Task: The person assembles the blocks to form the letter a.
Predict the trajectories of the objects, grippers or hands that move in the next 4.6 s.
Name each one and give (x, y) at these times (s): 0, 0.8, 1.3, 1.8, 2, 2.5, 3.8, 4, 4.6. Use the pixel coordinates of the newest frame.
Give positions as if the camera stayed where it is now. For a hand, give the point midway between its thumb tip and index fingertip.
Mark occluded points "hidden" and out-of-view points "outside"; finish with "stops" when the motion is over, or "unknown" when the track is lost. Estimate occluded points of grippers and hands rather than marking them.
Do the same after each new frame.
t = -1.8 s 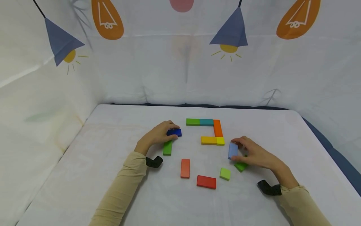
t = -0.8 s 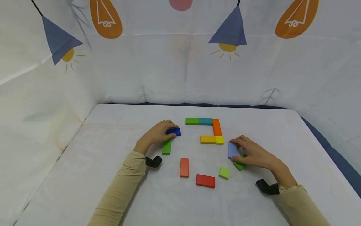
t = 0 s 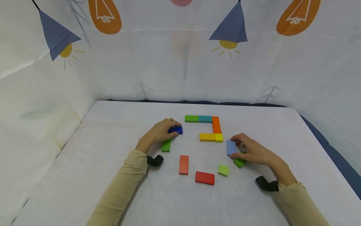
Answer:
dark blue block: (176, 131) (178, 130) (179, 130) (181, 132) (182, 132) (183, 134) (187, 135) stops
left hand: (179, 131) (182, 130) (184, 131) (185, 132) (186, 133) (188, 135) (191, 137) stops

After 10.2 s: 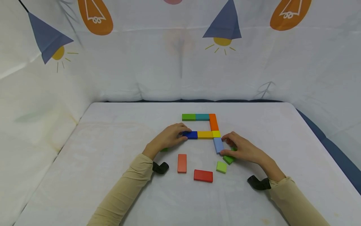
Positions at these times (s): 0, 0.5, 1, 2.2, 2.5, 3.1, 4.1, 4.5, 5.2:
green rectangular block: (164, 150) (164, 150) (164, 150) (164, 150) (164, 145) (164, 143) (170, 143) (172, 143) (176, 143)
left hand: (190, 137) (190, 137) (190, 136) (176, 137) (168, 139) (163, 141) (168, 142) (171, 142) (175, 143)
right hand: (223, 149) (222, 149) (222, 149) (229, 157) (230, 159) (233, 158) stops

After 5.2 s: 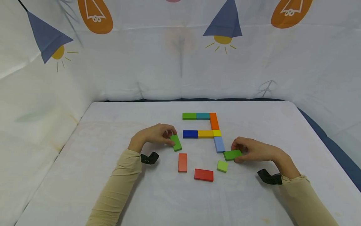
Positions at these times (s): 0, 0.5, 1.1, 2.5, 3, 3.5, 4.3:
green rectangular block: (233, 155) (234, 155) (235, 152) (234, 147) stops
left hand: (175, 142) (177, 142) (178, 142) (179, 143) (179, 143) (180, 142) (186, 143)
right hand: (236, 157) (238, 157) (239, 156) (238, 152) (238, 152) (238, 152) (239, 145)

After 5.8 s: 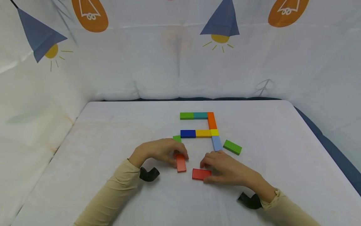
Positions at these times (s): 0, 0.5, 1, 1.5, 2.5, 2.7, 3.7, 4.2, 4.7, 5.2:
red block: (201, 175) (202, 174) (202, 170) (203, 164) (201, 161) stops
small lime green square block: (220, 166) (220, 166) (220, 166) (220, 166) (220, 166) (220, 166) (220, 166) (219, 164) (219, 164) (217, 157)
left hand: (182, 165) (183, 165) (184, 165) (184, 164) (183, 163) (183, 162) (190, 158) (200, 161) (200, 165) (201, 165)
right hand: (204, 178) (204, 178) (205, 174) (205, 168) (204, 163) (203, 163) (212, 155) (218, 166) (221, 169) (218, 161)

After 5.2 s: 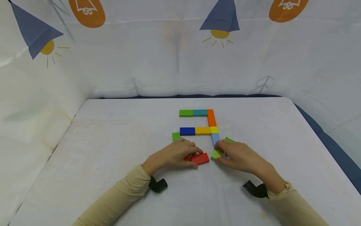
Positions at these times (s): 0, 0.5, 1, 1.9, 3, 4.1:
left hand: (201, 163) (202, 164) (204, 166) (204, 166) (189, 163) (192, 160)
right hand: (218, 159) (218, 159) (218, 160) (219, 153) (218, 153) (211, 164)

